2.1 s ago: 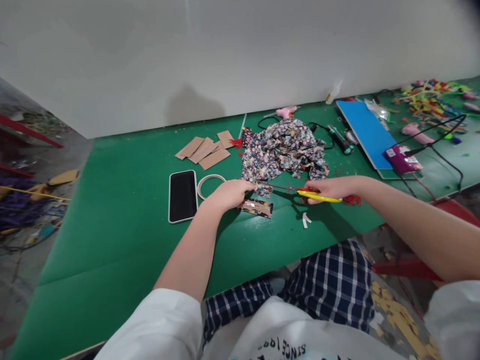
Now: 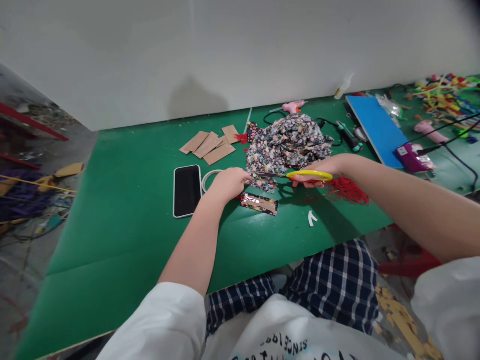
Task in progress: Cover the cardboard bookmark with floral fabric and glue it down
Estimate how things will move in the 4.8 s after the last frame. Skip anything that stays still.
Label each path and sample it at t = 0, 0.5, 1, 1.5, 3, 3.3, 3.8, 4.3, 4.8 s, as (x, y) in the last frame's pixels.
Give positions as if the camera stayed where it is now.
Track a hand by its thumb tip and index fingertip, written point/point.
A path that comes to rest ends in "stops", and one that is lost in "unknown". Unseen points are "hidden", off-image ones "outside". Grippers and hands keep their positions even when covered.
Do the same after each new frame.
scissors with red and yellow handles: (289, 176) (279, 175) (282, 174) (288, 172) (273, 179) stops
small white glue bottle: hidden hidden hidden (227, 194) hidden hidden hidden (216, 194) (225, 194)
left hand: (242, 180)/(251, 181) (245, 181)/(252, 183) (248, 169)/(240, 156) (241, 157)/(242, 145) (243, 165)/(244, 165) (245, 167)/(246, 168) (244, 170)/(246, 170) (239, 160)/(240, 159) (243, 161)/(243, 154)
right hand: (292, 181)/(296, 190) (283, 179)/(290, 188) (288, 175)/(287, 187) (301, 175)/(287, 187) (283, 172)/(270, 195) (279, 173)/(269, 195) (278, 176)/(271, 195) (278, 177)/(274, 192) (281, 176)/(275, 192)

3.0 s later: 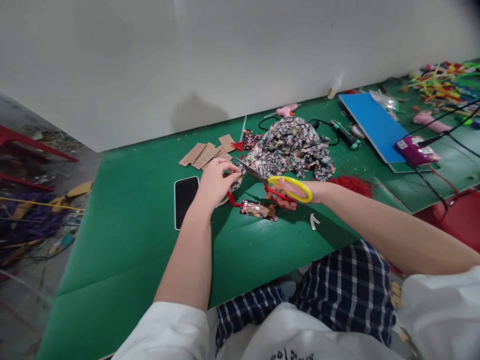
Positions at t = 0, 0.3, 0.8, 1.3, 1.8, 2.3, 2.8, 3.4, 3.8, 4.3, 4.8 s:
scissors with red and yellow handles: (270, 185) (268, 185) (268, 185) (269, 184) (270, 184) (267, 182) (263, 184) (260, 179) stops
small white glue bottle: hidden hidden hidden (214, 204) (224, 203) (222, 203) (219, 203) (221, 202) stops
left hand: (239, 173)/(240, 173) (241, 175)/(242, 175) (240, 178)/(242, 178) (235, 169)/(236, 167) (239, 169)/(239, 163) (238, 171)/(232, 173) (236, 170)/(230, 173) (238, 169)/(234, 170) (236, 164)/(231, 165) stops
right hand: (278, 177)/(269, 200) (275, 178)/(267, 200) (274, 181)/(270, 200) (274, 183)/(272, 198) (276, 182)/(273, 198) (269, 179)/(267, 197) (262, 182)/(262, 199) (257, 179)/(261, 195) (260, 176)/(260, 195) stops

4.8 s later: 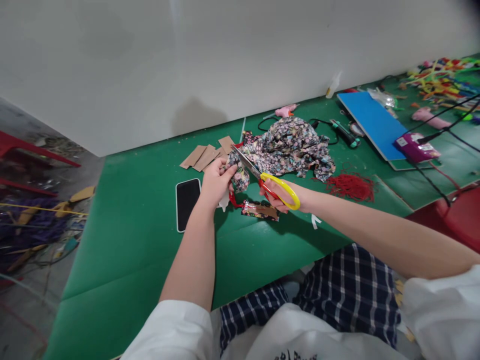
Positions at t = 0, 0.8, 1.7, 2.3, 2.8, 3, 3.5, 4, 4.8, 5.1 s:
scissors with red and yellow handles: (262, 179) (337, 183) (383, 181) stops
small white glue bottle: (224, 200) (225, 203) (235, 231) (240, 234) (240, 231) (237, 226) (248, 215) (242, 212) (235, 227) hidden
small floral fabric piece: (239, 174) (241, 180) (246, 200) (252, 205) (253, 204) (249, 199) (261, 187) (287, 194) (277, 206) (265, 211)
left hand: (238, 166)/(232, 168) (240, 164)/(237, 159) (249, 195)/(243, 177) (253, 198)/(249, 182) (247, 193)/(246, 181) (243, 191)/(242, 181) (251, 178)/(250, 166) (227, 167)/(245, 161) (264, 202)/(259, 200) (261, 210)/(257, 211)
right hand: (261, 178)/(263, 194) (344, 191)/(350, 183) unknown

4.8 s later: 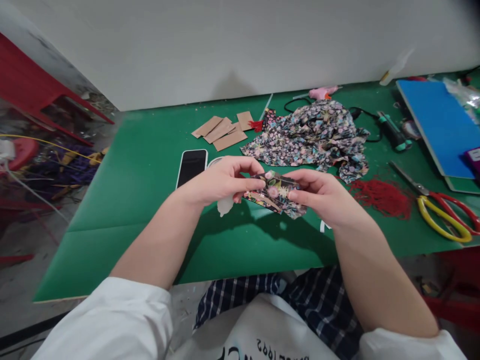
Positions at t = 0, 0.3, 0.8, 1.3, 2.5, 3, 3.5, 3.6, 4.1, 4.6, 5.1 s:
small white glue bottle: (225, 205) hidden hidden hidden hidden hidden (186, 179) (187, 182) (190, 189) (205, 186) (231, 180)
small floral fabric piece: (281, 193) (265, 195) (269, 204) (263, 199) (263, 198) (264, 197) (263, 197) (263, 196) (254, 197) (286, 179) (287, 177)
cardboard bookmark with red tassel: (263, 201) (263, 201) hidden hidden hidden hidden hidden hidden (255, 204) (252, 206) (252, 206)
left hand: (266, 185)/(262, 182) (260, 193)/(253, 191) (243, 192)/(271, 193) (239, 186)/(247, 197) (241, 177)/(250, 181) (238, 169)/(246, 172) (209, 133)/(219, 120) (229, 160)/(235, 156) (236, 186)/(240, 187) (237, 176)/(241, 176) (232, 142)/(253, 125)
right hand: (287, 196)/(281, 183) (302, 171)/(279, 176) (267, 197)/(262, 191) (260, 194)/(264, 200) (273, 193)/(272, 185) (278, 189)/(278, 186) (254, 188)/(260, 184) (252, 187)/(258, 186) (253, 198)/(253, 201) (289, 176)/(291, 175) (220, 192)/(227, 184)

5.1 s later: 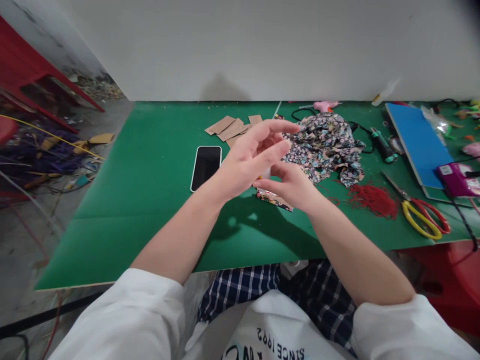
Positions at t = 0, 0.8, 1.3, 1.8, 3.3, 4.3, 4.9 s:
small white glue bottle: (265, 173) (285, 201) (283, 214) (282, 214) (282, 216) (275, 189) (275, 189)
left hand: (278, 139)/(293, 128) (255, 193)/(250, 191) (264, 200)/(265, 195) (266, 200)/(266, 196) stops
right hand: (253, 183)/(255, 177) (289, 199)/(284, 199) (287, 207)/(277, 208) (285, 209)/(272, 208) (284, 211)/(274, 210) (273, 194)/(276, 191) (271, 194)/(276, 192)

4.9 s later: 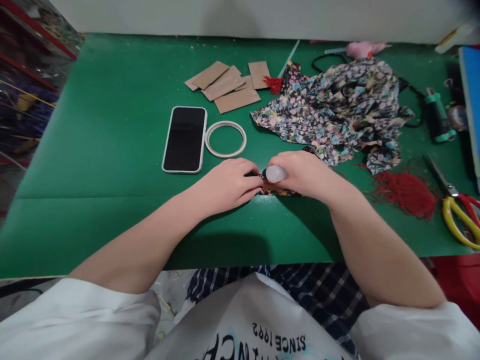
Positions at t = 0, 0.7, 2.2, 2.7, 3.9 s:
small white glue bottle: (275, 174) (275, 178) (283, 185) (289, 201) (278, 210)
right hand: (269, 180)/(276, 177) (274, 178)/(276, 177) (280, 192)/(275, 191) (291, 206)/(281, 203) (281, 211)/(273, 208)

